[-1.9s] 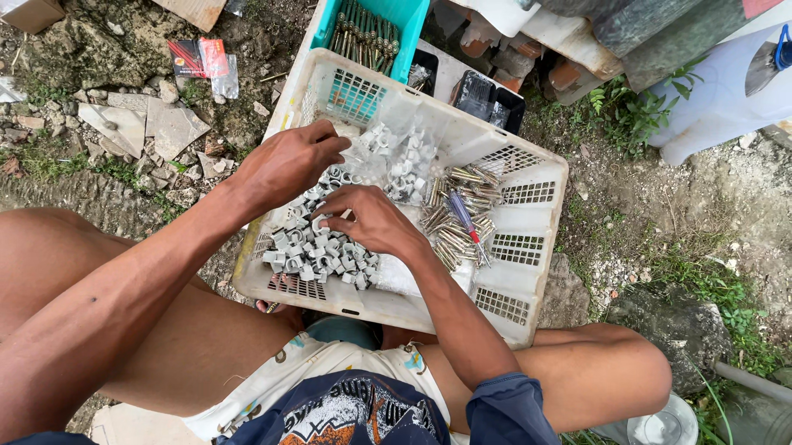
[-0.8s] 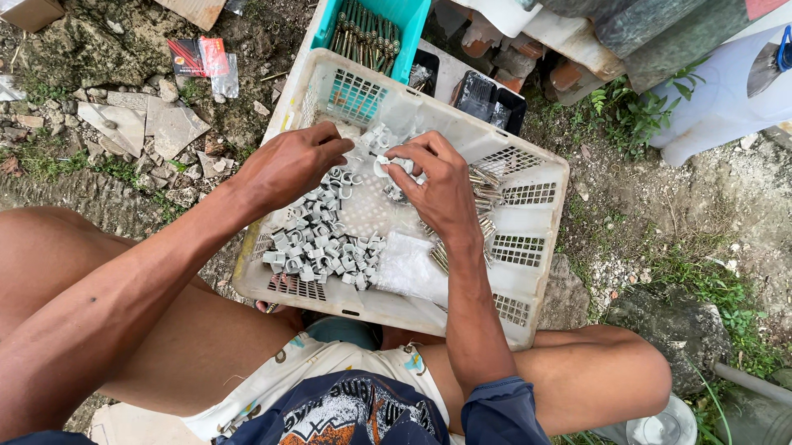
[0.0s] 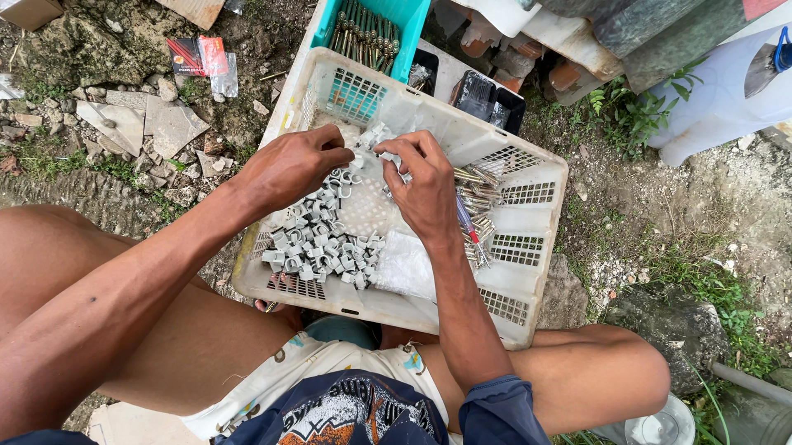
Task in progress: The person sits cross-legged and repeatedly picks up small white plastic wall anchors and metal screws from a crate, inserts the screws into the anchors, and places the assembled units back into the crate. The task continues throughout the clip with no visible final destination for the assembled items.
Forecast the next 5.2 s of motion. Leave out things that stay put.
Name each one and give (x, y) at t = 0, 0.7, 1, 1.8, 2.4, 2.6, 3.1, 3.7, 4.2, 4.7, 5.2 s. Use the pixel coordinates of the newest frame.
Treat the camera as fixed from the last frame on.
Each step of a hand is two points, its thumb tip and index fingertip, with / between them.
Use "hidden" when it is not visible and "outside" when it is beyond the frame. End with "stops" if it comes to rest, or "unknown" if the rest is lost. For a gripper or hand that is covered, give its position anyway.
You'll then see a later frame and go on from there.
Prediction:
white cable clip with nail: hidden hidden hidden (325, 252) (349, 183) (375, 158) (366, 166) hidden hidden hidden hidden
right hand: (386, 161)/(377, 151) (371, 166)/(369, 141) (381, 157)/(382, 144) (328, 265)/(318, 252) (359, 185)/(349, 169) (377, 162)/(370, 150) (364, 167)/(362, 162) (316, 271)/(299, 253) (298, 257)/(294, 254) (371, 183)/(372, 174) (371, 175)/(368, 164)

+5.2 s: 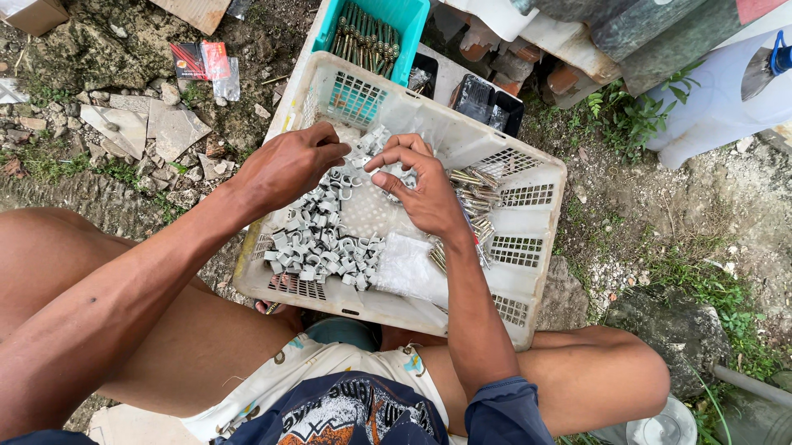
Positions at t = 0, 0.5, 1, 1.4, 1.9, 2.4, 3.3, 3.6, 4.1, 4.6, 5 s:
white cable clip with nail: hidden hidden (300, 260) (330, 198) (371, 153) (362, 154) hidden hidden hidden hidden hidden
left hand: (334, 164)/(344, 163) (333, 167)/(342, 167) (334, 164)/(341, 166) (334, 161)/(340, 164) (332, 163)/(340, 165) (332, 162)/(339, 163) (335, 162)/(339, 162) (333, 163)/(341, 163) (328, 151)/(336, 157) (345, 155)/(337, 159) (330, 151)/(341, 145)
right hand: (370, 176)/(366, 165) (346, 213)/(332, 207) (306, 267)/(297, 265) (335, 207)/(330, 195) (371, 169)/(374, 157) (364, 169)/(364, 161) (368, 175)/(364, 170) (365, 177)/(361, 173) (389, 181)/(390, 185) (326, 244)/(323, 224) (320, 234)/(318, 223)

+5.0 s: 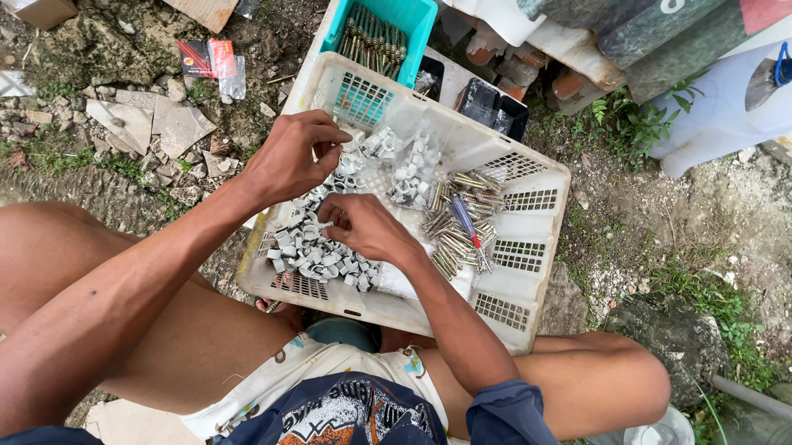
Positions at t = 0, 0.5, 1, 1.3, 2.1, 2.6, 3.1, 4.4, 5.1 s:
white cable clip with nail: (323, 226) (353, 162) hidden hidden hidden hidden hidden hidden hidden
white cable clip with nail: hidden hidden hidden (318, 256) (352, 173) (368, 161) hidden hidden hidden
white cable clip with nail: hidden hidden hidden hidden hidden hidden hidden (332, 251) (352, 164)
right hand: (324, 233)/(322, 221) (354, 171)/(356, 161) (319, 226)/(316, 220) (329, 272)/(316, 255) (350, 178)/(346, 163) (360, 163)/(368, 146) (346, 178)/(350, 167) (332, 265)/(325, 262) (356, 179)/(350, 179)

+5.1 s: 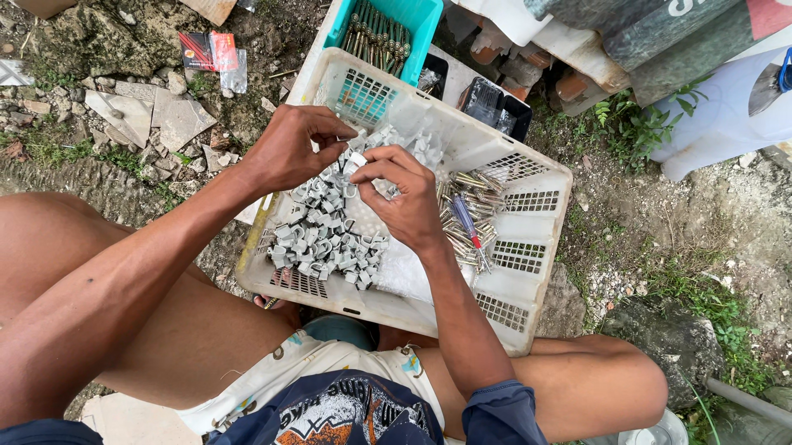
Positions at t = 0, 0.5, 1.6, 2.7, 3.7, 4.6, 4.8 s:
white cable clip with nail: hidden hidden (323, 237) (353, 195) (338, 181) hidden hidden
right hand: (359, 177)/(354, 178) (359, 172)/(351, 170) (329, 252)/(320, 233) (351, 186)/(348, 167) (334, 190)/(339, 166) (371, 185)/(348, 161) (362, 190)/(339, 176)

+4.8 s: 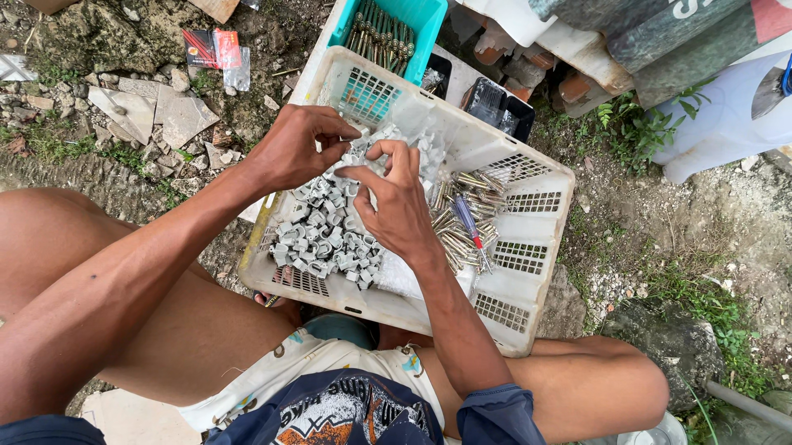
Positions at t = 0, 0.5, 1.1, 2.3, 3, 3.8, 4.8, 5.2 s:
white cable clip with nail: hidden hidden (336, 237) (360, 175) (357, 173) hidden hidden hidden
white cable clip with nail: hidden hidden hidden hidden hidden (366, 197) (355, 163) (353, 167)
right hand: (366, 189)/(342, 175) (341, 261)/(333, 229) (340, 242)/(330, 238) (370, 175)/(364, 149) (356, 180)/(360, 157) (362, 207)/(359, 185) (357, 181)/(357, 153) (351, 173)/(355, 156)

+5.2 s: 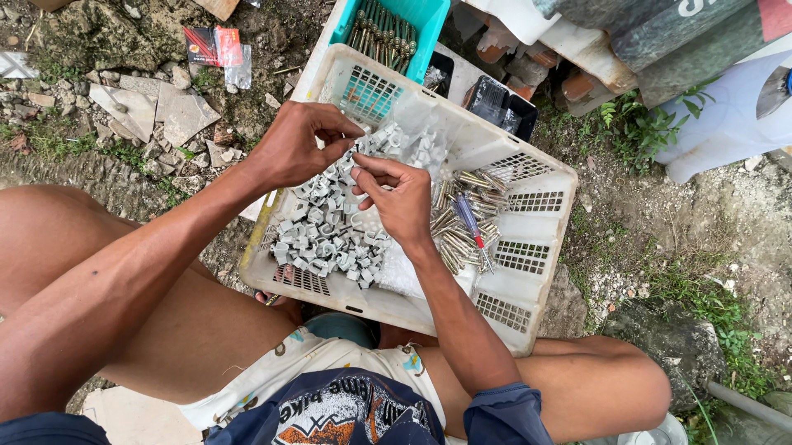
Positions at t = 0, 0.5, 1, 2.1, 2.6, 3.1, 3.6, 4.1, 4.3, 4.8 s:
clear plastic bag of cable clips: (349, 156) (354, 166) (362, 164) (362, 118) (359, 117) (364, 122) (367, 130) (360, 125) (355, 121) (351, 117)
left hand: (347, 141)/(362, 132) (355, 152)/(369, 146) (363, 145)/(378, 138) (368, 73)/(374, 63) (365, 78)/(371, 67) (371, 82)/(377, 75) (383, 91)/(386, 86) (338, 85)/(359, 83) (336, 75)/(354, 70) (334, 63)/(349, 56)
right hand: (351, 170)/(356, 153) (360, 168)/(364, 157) (374, 166)/(365, 164) (353, 158)/(349, 143) (333, 137)/(345, 147) (341, 153)/(350, 138) (346, 178)/(348, 172) (352, 202)/(353, 190) (350, 204)/(348, 199) (356, 181)/(349, 161)

